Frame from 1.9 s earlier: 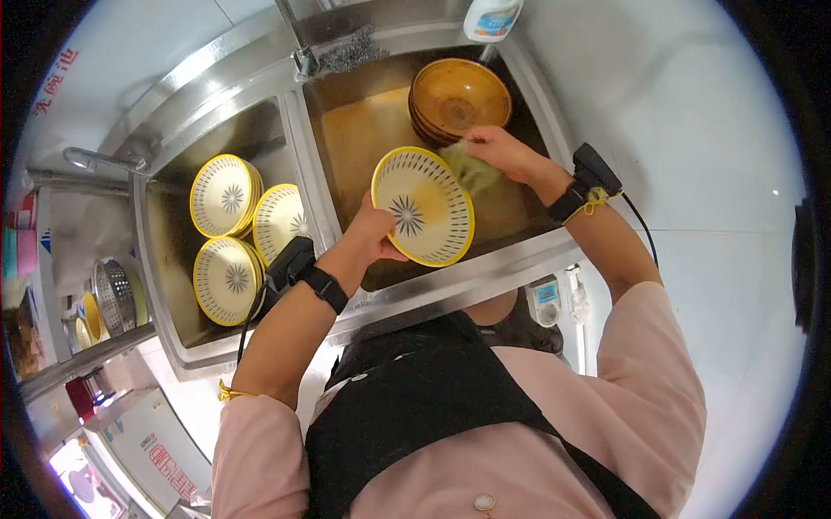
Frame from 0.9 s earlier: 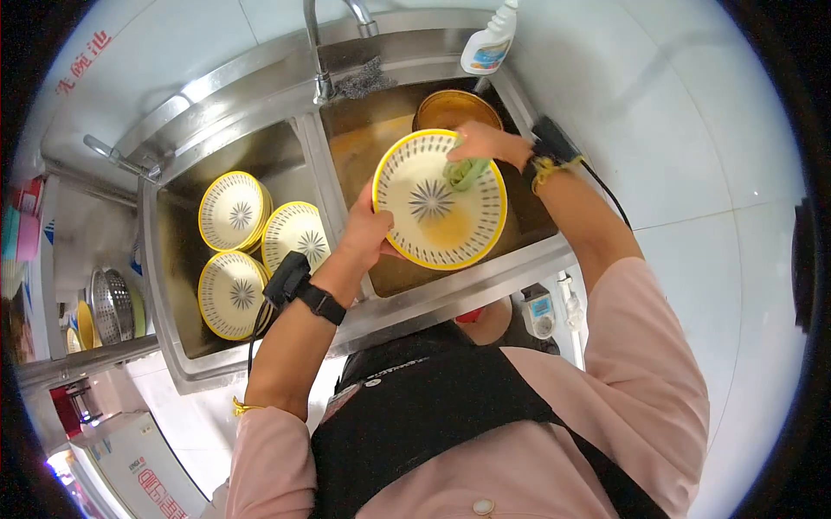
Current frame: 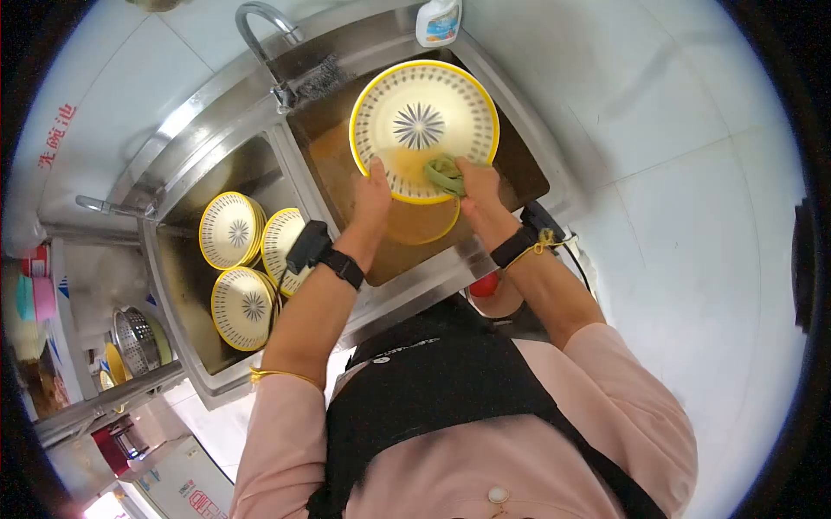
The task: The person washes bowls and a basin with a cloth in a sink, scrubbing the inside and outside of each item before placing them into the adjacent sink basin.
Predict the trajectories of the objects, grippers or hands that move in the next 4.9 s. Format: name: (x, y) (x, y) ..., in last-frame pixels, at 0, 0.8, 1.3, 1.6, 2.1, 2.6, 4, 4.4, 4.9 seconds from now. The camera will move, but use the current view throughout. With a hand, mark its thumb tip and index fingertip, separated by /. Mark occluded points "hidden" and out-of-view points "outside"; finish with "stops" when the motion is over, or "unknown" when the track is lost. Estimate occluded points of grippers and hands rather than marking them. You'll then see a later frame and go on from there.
yellow-rimmed patterned bowl: (423, 131) (426, 117) (428, 116) (407, 113) (374, 124) (387, 119) (370, 154) (384, 182) (374, 174)
green dishcloth: (444, 175) (438, 171) (427, 171) (479, 155) (450, 149) (398, 140) (398, 168) (431, 186) (411, 150)
left hand: (381, 160)/(389, 173) (391, 162)/(403, 165) (384, 148)/(389, 146) (360, 146)/(355, 137) (373, 173)/(376, 167) (394, 170)/(398, 168) (344, 160)/(360, 160) (351, 172)/(365, 177) (335, 168)/(355, 165)
right hand: (456, 157)/(453, 157) (455, 152)/(455, 146) (437, 152)/(439, 142) (475, 169)/(474, 163) (475, 191)/(468, 185) (402, 167)/(397, 132) (395, 191)/(404, 158) (414, 148)/(400, 154) (413, 147)/(415, 140)

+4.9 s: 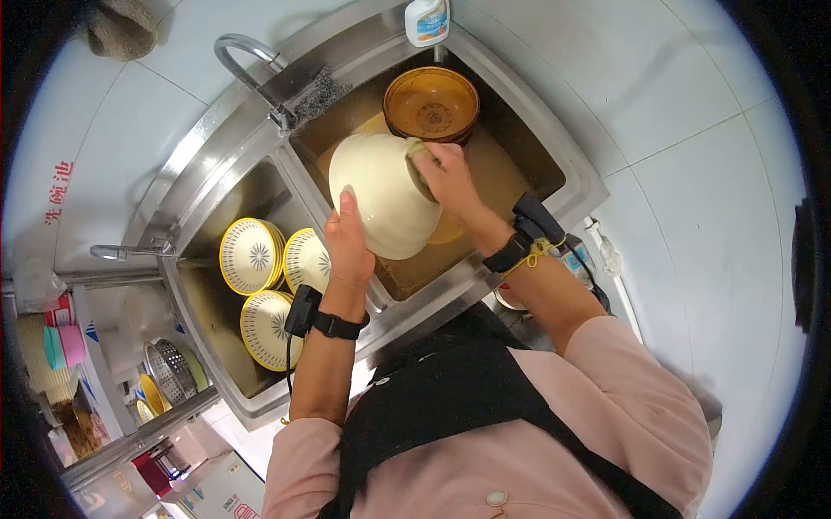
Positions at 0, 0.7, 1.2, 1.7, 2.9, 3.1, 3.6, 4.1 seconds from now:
yellow-rimmed patterned bowl: (383, 193) (356, 193) (233, 250) (270, 327) stops
yellow-rimmed patterned bowl: (441, 221) (441, 221) (441, 221) (441, 221) (441, 221) (441, 221) (446, 211) (456, 205)
green dishcloth: (418, 161) (426, 179) (484, 216) (478, 211) hidden hidden (470, 221) hidden
left hand: (343, 193)/(363, 185) (306, 194)/(327, 186) (217, 268)/(221, 261) (279, 327)/(273, 332) (327, 295)/(327, 282) (361, 259)/(359, 242) (426, 231)/(420, 228) (447, 216)/(449, 215)
right hand: (420, 158)/(421, 149) (440, 195)/(420, 188) (479, 211)/(469, 201) (469, 212)/(469, 201) (463, 211)/(458, 207) (454, 213)/(451, 209) (477, 225)/(467, 219) (441, 217)/(430, 206)

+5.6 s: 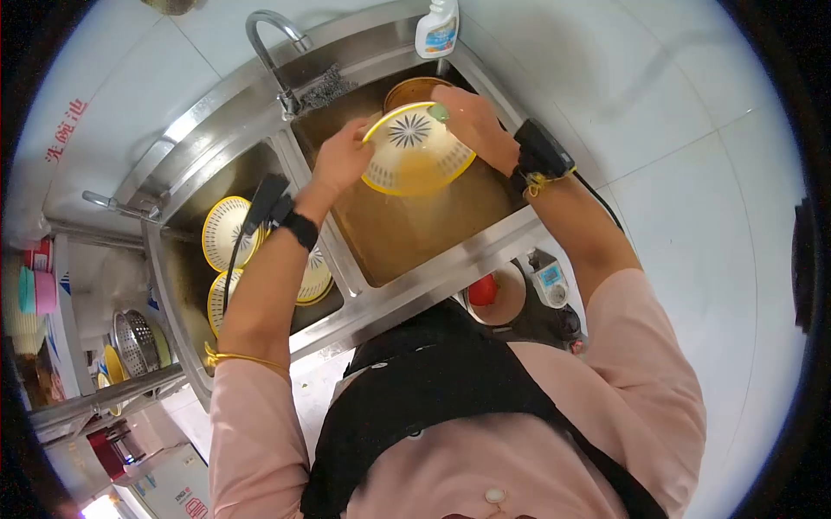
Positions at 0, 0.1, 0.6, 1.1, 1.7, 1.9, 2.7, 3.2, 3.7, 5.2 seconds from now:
yellow-rimmed patterned bowl: (417, 149) (414, 156) (409, 129) (376, 137) (371, 148) (389, 134) (373, 178) (363, 167) (355, 189) (374, 181)
green dishcloth: (439, 113) (424, 122) (433, 137) (429, 147) (422, 159) (392, 146) (384, 169) (379, 184) (431, 194) (390, 220)
left hand: (370, 145)/(366, 125) (378, 140)/(379, 123) (368, 151)/(358, 127) (346, 171)/(340, 162) (381, 181)/(388, 175) (393, 185)/(397, 181) (320, 173)/(355, 160) (349, 181)/(369, 187) (304, 190)/(333, 181) (311, 184)/(338, 167)
right hand: (441, 112)/(444, 102) (432, 115)/(429, 105) (435, 120)/(450, 120) (465, 201)/(458, 190) (431, 177)/(417, 159) (387, 177)/(377, 153) (429, 157)/(407, 159) (365, 203)/(378, 167) (423, 163)/(417, 173) (406, 239)/(387, 226)

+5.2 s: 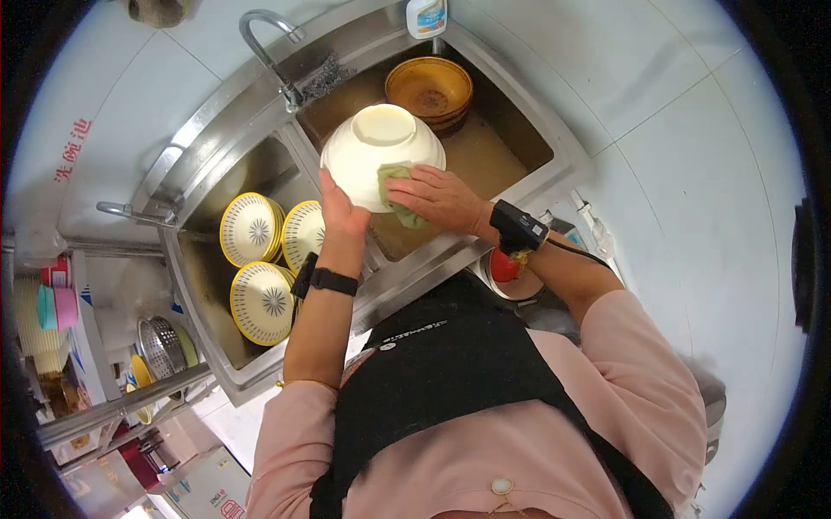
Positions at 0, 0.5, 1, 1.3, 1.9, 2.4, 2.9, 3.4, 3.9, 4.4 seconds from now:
yellow-rimmed patterned bowl: (382, 157) (362, 173) (230, 217) (250, 298) (256, 294) stops
green dishcloth: (400, 189) (435, 133) (470, 203) (468, 204) (507, 180) (503, 179) (501, 181) (485, 193) stops
left hand: (321, 165)/(345, 147) (295, 180)/(326, 160) (221, 235)/(227, 233) (253, 290)/(250, 293) (321, 182)/(315, 171) (437, 169)/(429, 159) (341, 247)/(341, 236) (304, 302)/(305, 290) (402, 132)/(381, 122) (412, 114)/(403, 110)
right hand: (418, 207)/(398, 194) (453, 141)/(438, 122) (477, 204)/(463, 196) (478, 202)/(468, 191) (515, 185)/(504, 171) (513, 182)/(505, 168) (513, 183)/(503, 172) (495, 191)/(491, 181) stops

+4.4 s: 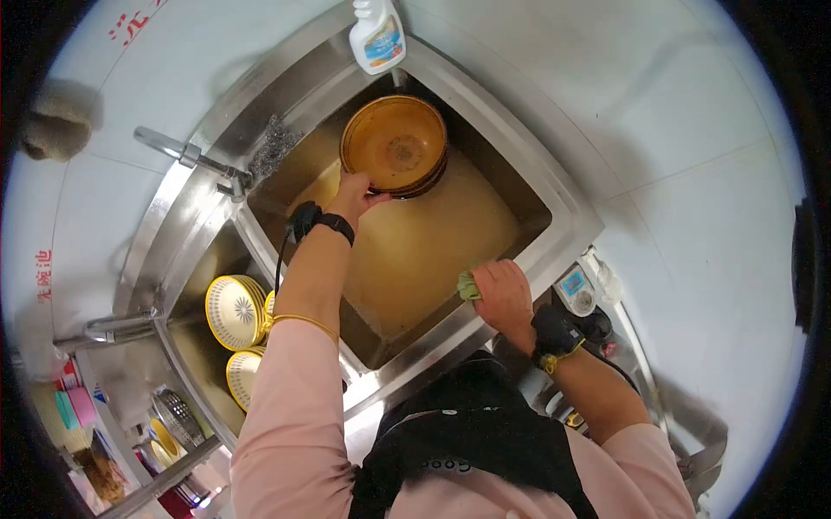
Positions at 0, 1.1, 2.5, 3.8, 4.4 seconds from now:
green dishcloth: (469, 285) (470, 283) (471, 280) (469, 284) (428, 240)
brown glazed bowl: (393, 144) (419, 178) (423, 250) (404, 289) (400, 245)
stack of brown glazed bowls: (401, 169) (418, 188) (436, 207) (390, 243) (351, 236)
stack of brown glazed bowls: (412, 186) hidden (449, 176) (450, 188) (450, 188)
left hand: (377, 176)/(368, 167) (394, 198)/(370, 176) (386, 231)/(411, 211) (369, 287)/(355, 274) (386, 271)/(364, 271)
right hand: (481, 290)/(477, 274) (479, 287)/(480, 276) (481, 286)/(478, 272) (480, 285)/(477, 274) (435, 236)/(433, 227)

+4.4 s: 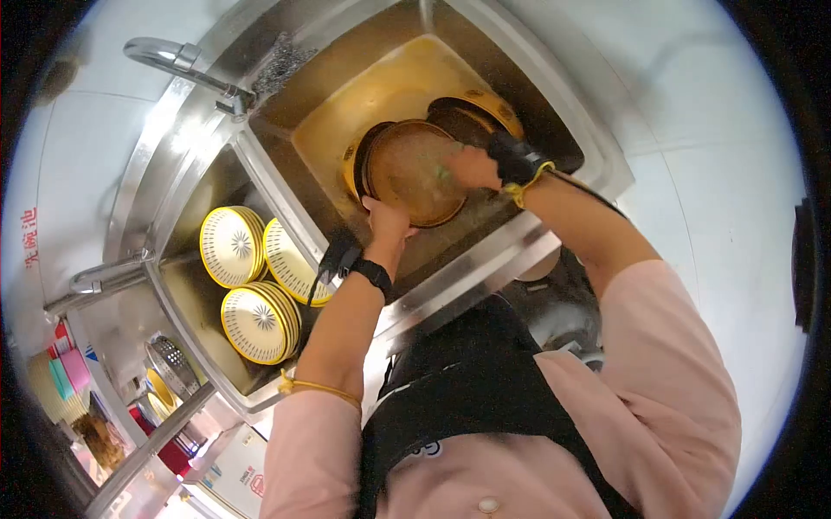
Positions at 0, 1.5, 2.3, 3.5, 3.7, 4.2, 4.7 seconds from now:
green dishcloth: (445, 171) (364, 153) (431, 174) (484, 196) (492, 199) (480, 183) (375, 138)
brown glazed bowl: (417, 173) (401, 169) (406, 172) (402, 176) (397, 176) (380, 158) (373, 149)
left hand: (400, 200)/(374, 199) (388, 202)/(353, 193) (379, 189)/(355, 189) (374, 206)/(349, 192) (403, 226)/(396, 199) (408, 196)/(395, 199) (334, 128)/(360, 138)
right hand: (453, 167)/(451, 158) (367, 150)/(371, 144) (440, 211)/(423, 200) (474, 203)/(461, 200) (490, 198)/(483, 193) (479, 176)/(470, 170) (365, 172)/(350, 131)

